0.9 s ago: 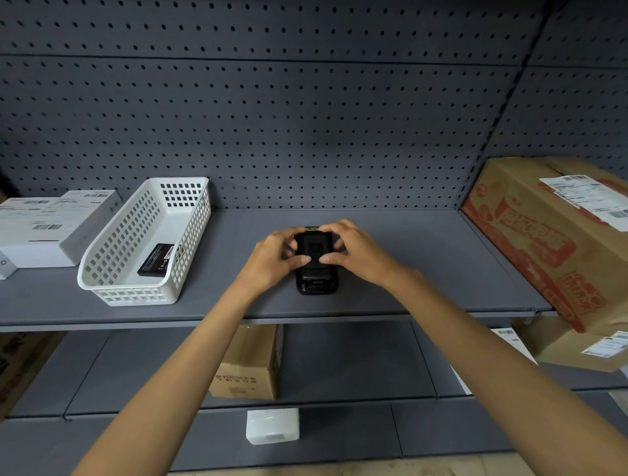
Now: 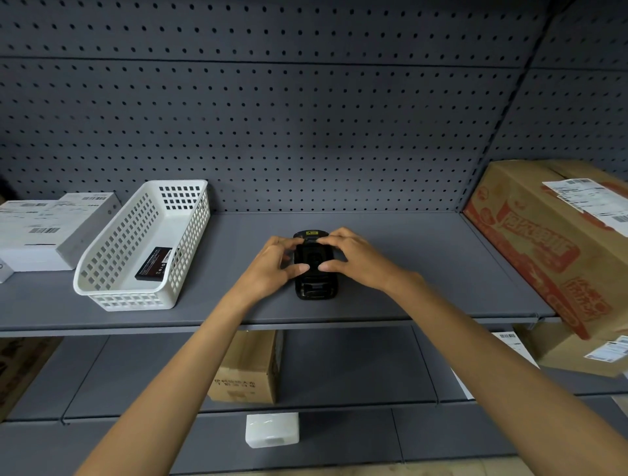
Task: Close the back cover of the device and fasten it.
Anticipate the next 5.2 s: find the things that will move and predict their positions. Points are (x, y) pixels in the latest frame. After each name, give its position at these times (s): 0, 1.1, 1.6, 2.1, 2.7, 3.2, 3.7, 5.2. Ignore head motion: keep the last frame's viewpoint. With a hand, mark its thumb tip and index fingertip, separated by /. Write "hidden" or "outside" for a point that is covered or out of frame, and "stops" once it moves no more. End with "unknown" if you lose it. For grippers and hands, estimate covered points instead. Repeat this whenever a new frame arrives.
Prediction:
left hand: (305, 264)/(301, 237) (302, 267)/(308, 247) (306, 262)/(307, 248) (304, 277)/(313, 258) (302, 254)/(305, 236) (305, 255)/(301, 230) stops
right hand: (319, 265)/(318, 237) (324, 262)/(319, 243) (323, 257)/(320, 245) (353, 269)/(321, 253) (328, 242)/(316, 241) (314, 249)/(306, 240) (314, 249)/(306, 243) (313, 247)/(302, 242)

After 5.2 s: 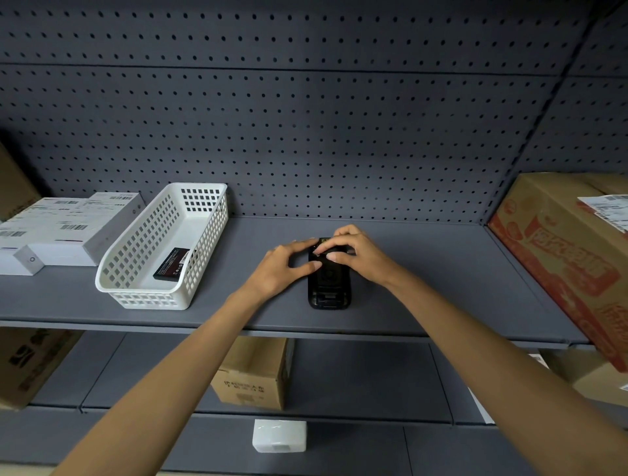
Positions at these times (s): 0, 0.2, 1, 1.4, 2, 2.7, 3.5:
left hand: (320, 264)/(316, 238) (320, 263)/(316, 238) (331, 264)/(327, 235) (338, 264)/(332, 236) (337, 265)/(331, 236) (338, 264)/(331, 236) (325, 253)/(330, 238)
right hand: (327, 255)/(316, 249) (328, 256)/(315, 249) (355, 247)/(343, 244) (348, 252)/(341, 251) (349, 250)/(345, 253) (349, 251)/(346, 254) (346, 244)/(334, 238)

